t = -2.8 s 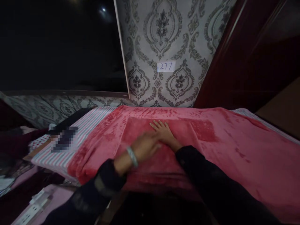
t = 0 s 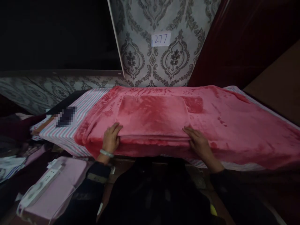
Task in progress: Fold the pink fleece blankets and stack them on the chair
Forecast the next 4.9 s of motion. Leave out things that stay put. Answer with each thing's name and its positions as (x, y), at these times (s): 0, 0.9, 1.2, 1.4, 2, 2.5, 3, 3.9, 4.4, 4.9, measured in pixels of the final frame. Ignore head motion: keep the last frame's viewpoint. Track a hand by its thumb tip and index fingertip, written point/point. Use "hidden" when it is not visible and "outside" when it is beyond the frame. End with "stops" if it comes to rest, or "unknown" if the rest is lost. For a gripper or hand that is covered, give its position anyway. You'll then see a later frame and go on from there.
left hand: (115, 136)/(122, 125) (161, 143)/(159, 129) (161, 143)/(159, 129) (160, 145)/(159, 130) (160, 96)/(161, 100) (155, 99)/(158, 102) (171, 100)/(175, 100) (159, 114)/(160, 105) (142, 130)/(138, 118) (130, 145)/(132, 132)
right hand: (192, 138)/(182, 126) (163, 130)/(159, 127) (147, 111)/(145, 102) (145, 114)/(142, 106) (144, 113)/(142, 105) (144, 129)/(139, 120) (160, 119)/(155, 112) unknown

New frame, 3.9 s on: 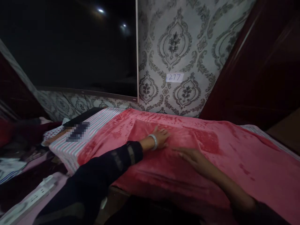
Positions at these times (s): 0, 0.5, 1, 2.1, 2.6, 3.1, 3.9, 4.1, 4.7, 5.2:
folded pink fleece blanket: (162, 151) (162, 151) (162, 151) (162, 151) (162, 151) (162, 151) (162, 151) (162, 151) (159, 143) (166, 149)
left hand: (170, 146)/(171, 135) (150, 161)/(147, 145) (133, 178)/(138, 162) (159, 163)/(160, 149) (176, 168)/(179, 154) (192, 163)/(193, 154) (194, 141)/(193, 132) (195, 141)/(193, 132) (187, 149)/(189, 139) (136, 150)/(135, 142)

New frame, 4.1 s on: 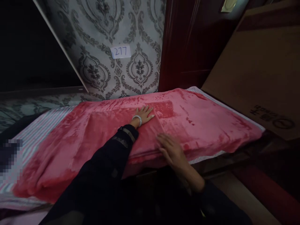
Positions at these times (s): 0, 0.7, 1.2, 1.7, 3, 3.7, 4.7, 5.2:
folded pink fleece blanket: (122, 133) (122, 130) (129, 133) (129, 135) (123, 134) (126, 134) stops
left hand: (154, 116)/(152, 108) (148, 125)/(149, 116) (91, 149)/(91, 141) (82, 163)/(76, 170) (78, 160)/(77, 168) (107, 152)/(100, 141) (112, 156)/(106, 143) (111, 154)/(105, 142)
right hand: (159, 149)/(154, 136) (165, 135)/(162, 130) (166, 145)/(166, 144) (164, 141)/(164, 140) (151, 147)/(149, 134) (117, 152)/(111, 141) (88, 132)/(90, 123) (119, 120)/(119, 112)

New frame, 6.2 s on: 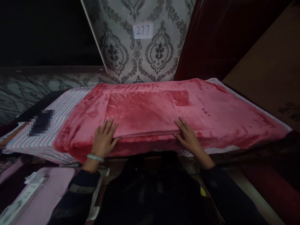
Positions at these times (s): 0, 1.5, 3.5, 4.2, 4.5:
folded pink fleece blanket: (142, 113) (142, 113) (146, 85) (145, 112) (145, 112)
right hand: (174, 134)/(174, 121) (175, 81)/(174, 79) (189, 89)/(190, 85) (151, 119)/(151, 110) (151, 121)/(151, 112)

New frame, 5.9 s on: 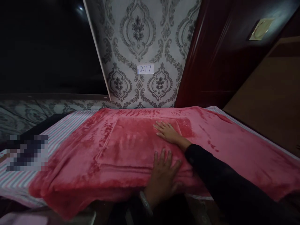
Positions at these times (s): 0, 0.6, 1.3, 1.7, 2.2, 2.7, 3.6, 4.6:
left hand: (180, 185)/(181, 161) (174, 186)/(175, 169) (154, 177)/(153, 157) (141, 170)/(140, 155) (132, 166)/(129, 151) (131, 165)/(128, 151) (127, 152)/(125, 140) (160, 175)/(163, 158)
right hand: (156, 134)/(152, 126) (158, 131)/(156, 125) (137, 129)/(137, 123) (132, 129)/(133, 123) (118, 129)/(119, 124) (119, 134)/(120, 126) (164, 154)/(163, 143) (179, 163)/(173, 150)

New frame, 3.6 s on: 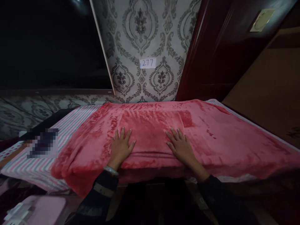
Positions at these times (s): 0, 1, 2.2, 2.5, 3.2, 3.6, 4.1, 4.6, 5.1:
left hand: (134, 140)/(131, 130) (164, 159)/(166, 145) unknown
right hand: (167, 142)/(166, 133) (181, 148)/(176, 137) (158, 136)/(157, 128) (161, 143)/(159, 134) (160, 151)/(156, 141) (167, 144)/(161, 139) (165, 120)/(166, 115) (167, 121)/(168, 116) (176, 132)/(175, 127)

